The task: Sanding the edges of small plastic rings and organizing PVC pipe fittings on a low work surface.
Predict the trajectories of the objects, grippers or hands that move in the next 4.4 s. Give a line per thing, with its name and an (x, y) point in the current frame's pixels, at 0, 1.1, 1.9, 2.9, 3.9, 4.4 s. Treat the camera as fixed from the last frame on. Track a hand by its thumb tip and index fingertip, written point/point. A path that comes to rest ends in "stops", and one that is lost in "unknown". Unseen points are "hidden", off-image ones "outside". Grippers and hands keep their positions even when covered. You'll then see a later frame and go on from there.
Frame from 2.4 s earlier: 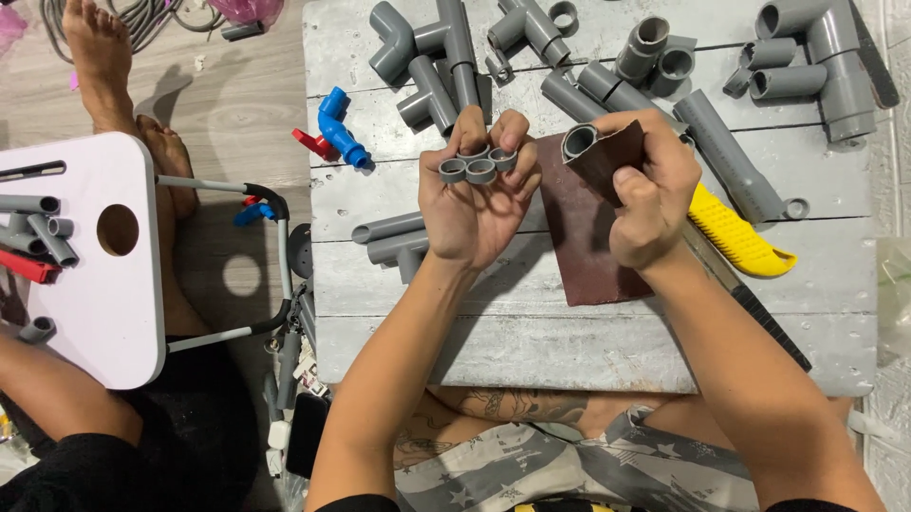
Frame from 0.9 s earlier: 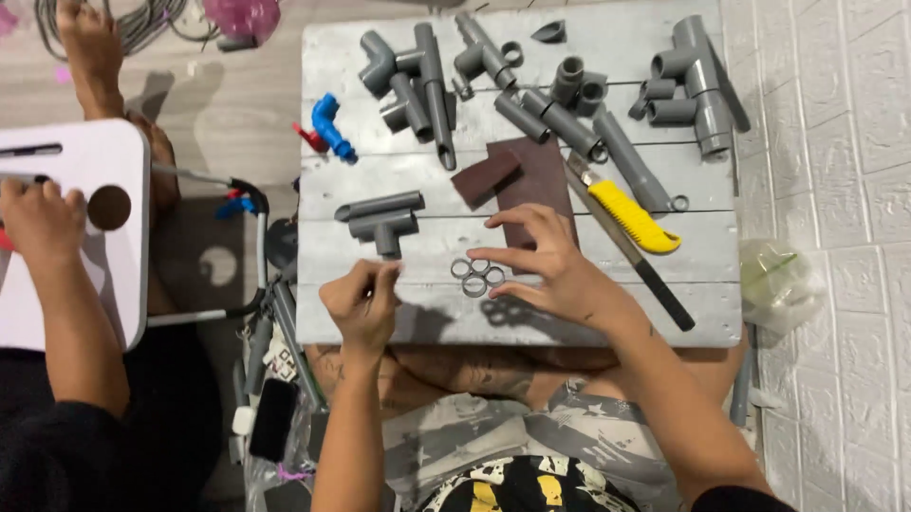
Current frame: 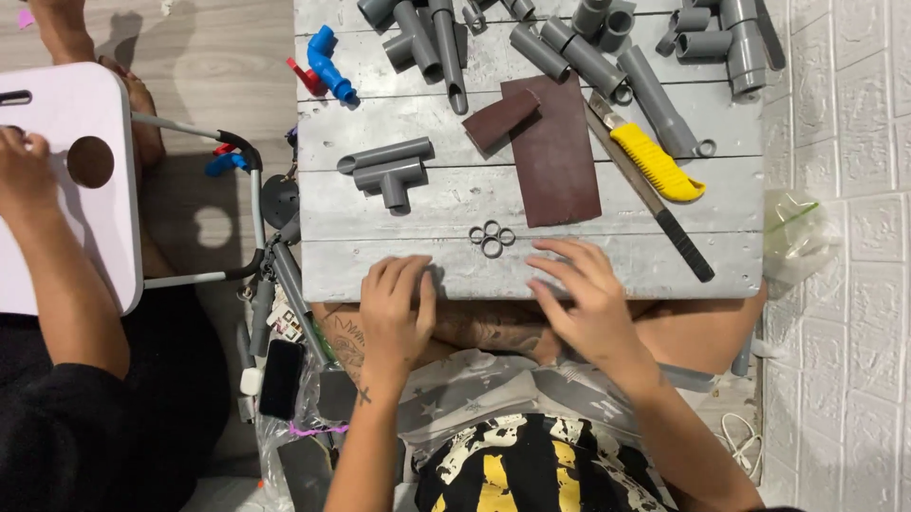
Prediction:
cluster of small gray PVC rings: (491, 238) (570, 184) (536, 231) (487, 194) (476, 195) (485, 191)
short pipe wrapped in brown sandpaper: (501, 121) (501, 121) (501, 121) (496, 174) (526, 171) (538, 211)
flat brown sandpaper sheet: (552, 151) (539, 142) (530, 158) stops
left hand: (429, 273)/(433, 255) (524, 209)/(528, 177) (516, 250)/(514, 233) (497, 224)/(462, 176) (491, 223)/(455, 177) (501, 226)/(464, 171)
right hand: (529, 282)/(524, 256) (571, 217)/(564, 192) (562, 243)/(573, 241) (537, 174)/(532, 147) (535, 182)/(536, 159) (549, 205)/(548, 183)

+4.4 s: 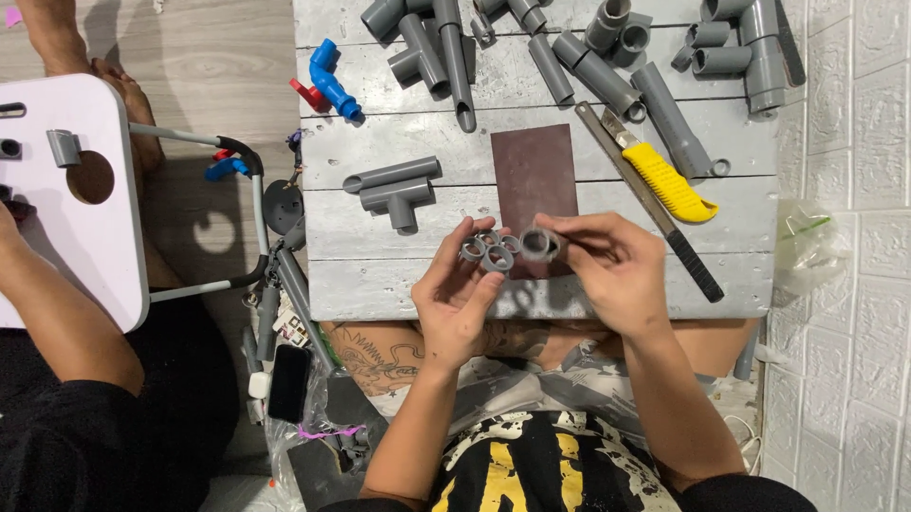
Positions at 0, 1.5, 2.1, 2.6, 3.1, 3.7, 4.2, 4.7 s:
cluster of small gray PVC rings: (491, 249) (518, 278) (527, 287) (526, 294) (517, 279) (514, 230) (521, 227) (528, 224)
short pipe wrapped in brown sandpaper: (544, 245) (556, 293) (564, 299) (558, 296) (603, 260) (578, 230) (567, 224) (568, 246)
left hand: (506, 273)/(469, 217) (526, 289)/(522, 247) (531, 300)/(535, 260) (532, 305)/(533, 266) (518, 299)/(518, 255) (520, 242)/(523, 212) (562, 245)/(549, 189) (578, 254)/(562, 219)
right hand: (555, 247)/(555, 226) (545, 285)/(548, 270) (555, 291)/(552, 272) (549, 283)/(546, 266) (608, 251)/(597, 233) (583, 251)/(575, 217) (612, 261)/(593, 216) (600, 259)/(605, 242)

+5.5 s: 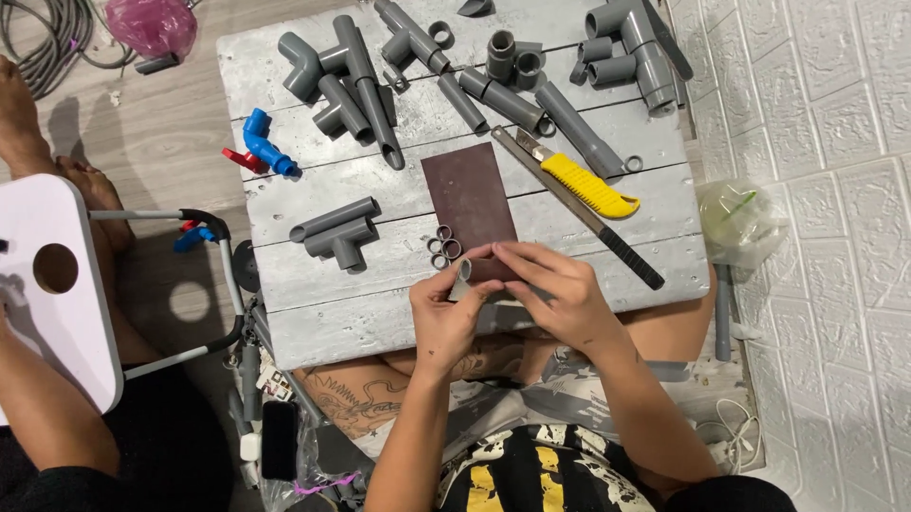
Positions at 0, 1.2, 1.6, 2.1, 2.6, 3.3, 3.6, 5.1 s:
cluster of small gray PVC rings: (443, 247) (401, 250) (389, 337) (412, 417) (462, 286) (453, 279) (453, 280) hidden
short pipe wrapped in brown sandpaper: (481, 270) (481, 263) (482, 246) (483, 223) (481, 279) (462, 261) stops
flat brown sandpaper sheet: (471, 210) (471, 210) (471, 210) (458, 196) (475, 190) stops
left hand: (510, 283)/(490, 251) (423, 271)/(398, 212) (409, 381)/(406, 307) (432, 452)/(419, 371) (483, 296)/(447, 259) (469, 285)/(443, 250) (466, 285)/(441, 247) (462, 281)/(437, 241)
right hand: (506, 277)/(496, 248) (480, 276)/(489, 249) (478, 274)/(471, 255) (488, 238)/(491, 214) (489, 300)/(488, 258) (475, 280)/(467, 249) (469, 282)/(461, 258) (459, 273)/(455, 250)

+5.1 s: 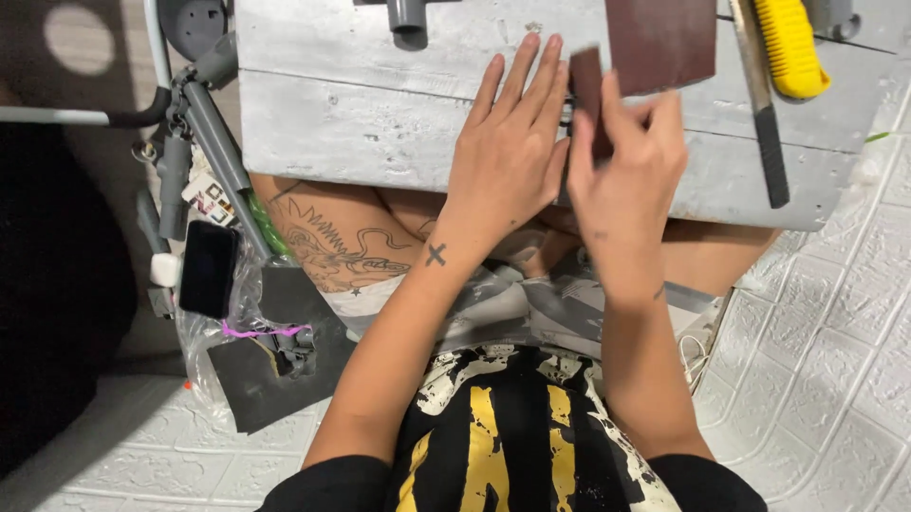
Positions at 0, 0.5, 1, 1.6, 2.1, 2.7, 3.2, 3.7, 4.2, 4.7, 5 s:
cluster of small gray PVC rings: hidden (568, 116) (577, 112) (587, 108) (572, 108) (584, 111) outside outside outside outside outside
short pipe wrapped in brown sandpaper: (589, 97) (591, 94) (602, 56) (646, 89) (601, 87) (631, 77) outside outside outside outside outside
left hand: (567, 136)/(561, 60) (569, 135)/(566, 62) (569, 139)/(580, 67) (588, 139)/(575, 62) (575, 139)/(572, 62) (583, 142)/(570, 66) (614, 9)/outside outside outside outside outside
right hand: (584, 117)/(599, 76) (588, 124)/(603, 80) (601, 91)/(622, 41) (633, 118)/(660, 75) (595, 112)/(620, 71) (620, 102)/(650, 61) outside outside outside outside outside

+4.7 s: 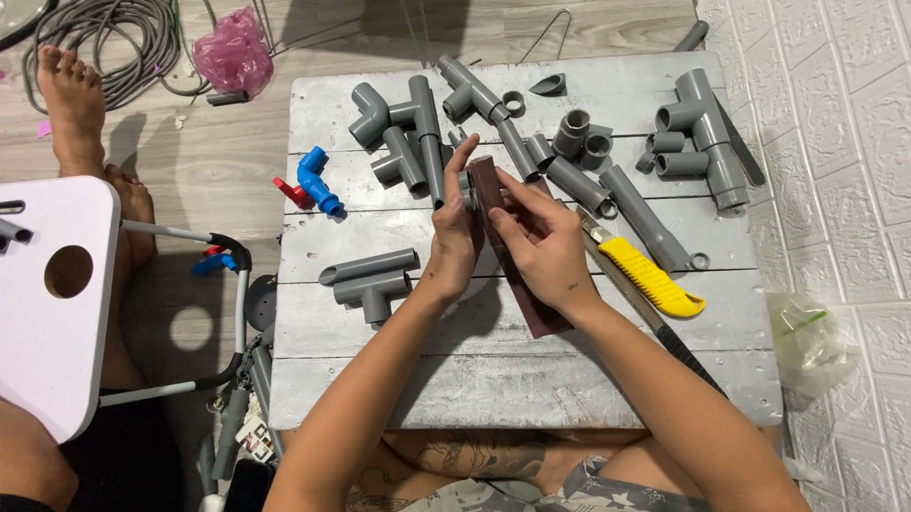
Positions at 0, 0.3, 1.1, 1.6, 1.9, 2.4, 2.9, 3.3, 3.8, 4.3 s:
short pipe wrapped in brown sandpaper: (488, 196) (485, 193) (491, 198) (496, 184) (498, 195) (494, 201) (503, 182) (501, 184) (495, 198) (498, 186)
left hand: (450, 189)/(475, 135) (459, 184)/(484, 146) (470, 193)/(467, 133) (486, 198)/(481, 139) (474, 194)/(472, 136) (476, 190)/(478, 128) (481, 194)/(482, 132) (483, 198)/(482, 136) stops
right hand: (495, 213)/(498, 171) (492, 222)/(498, 171) (491, 224)/(497, 170) (493, 225)/(497, 168) (490, 224)/(499, 165) (487, 233)/(495, 174) (501, 215)/(509, 156) (498, 216)/(509, 156) (490, 228)/(498, 170) (503, 217)/(509, 159)

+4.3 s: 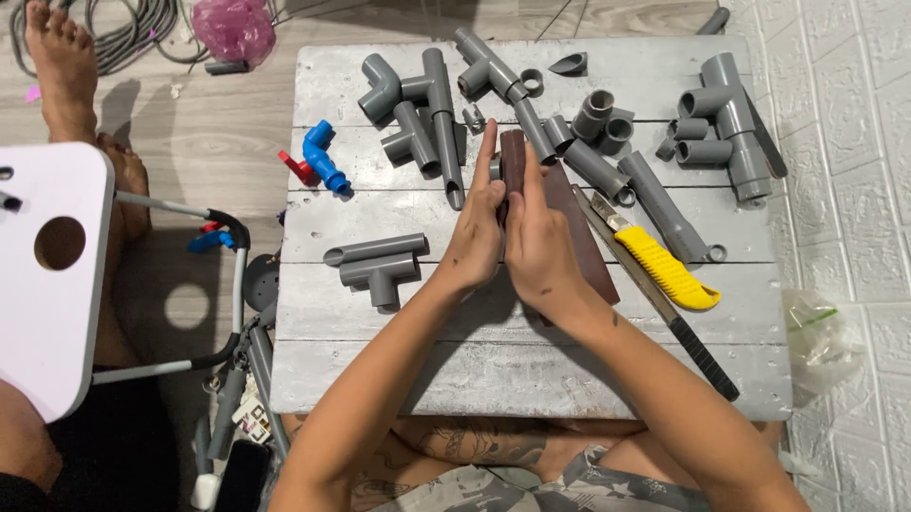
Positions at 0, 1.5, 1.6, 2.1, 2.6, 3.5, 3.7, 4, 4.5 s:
cluster of small gray PVC rings: (495, 172) (480, 173) (475, 170) (458, 172) (464, 174) (469, 183) (473, 189) (475, 184) (469, 177)
short pipe wrapped in brown sandpaper: (512, 168) (522, 166) (508, 174) (482, 207) (487, 201) (489, 184) (488, 185) (494, 181) (545, 168)
left hand: (492, 183)/(489, 126) (448, 162)/(490, 121) (442, 153)/(496, 133) (433, 151)/(485, 147) (445, 155)/(494, 149) (458, 155)/(512, 121) (463, 157)/(517, 122) (456, 151)/(506, 117) (414, 146)/(480, 140)
right hand: (516, 200)/(525, 140) (508, 195)/(519, 139) (497, 202)/(511, 150) (481, 231)/(485, 169) (489, 228)/(494, 171) (492, 216)/(501, 158) (493, 216)/(501, 162) (495, 215)/(503, 163) (533, 194)/(577, 129)

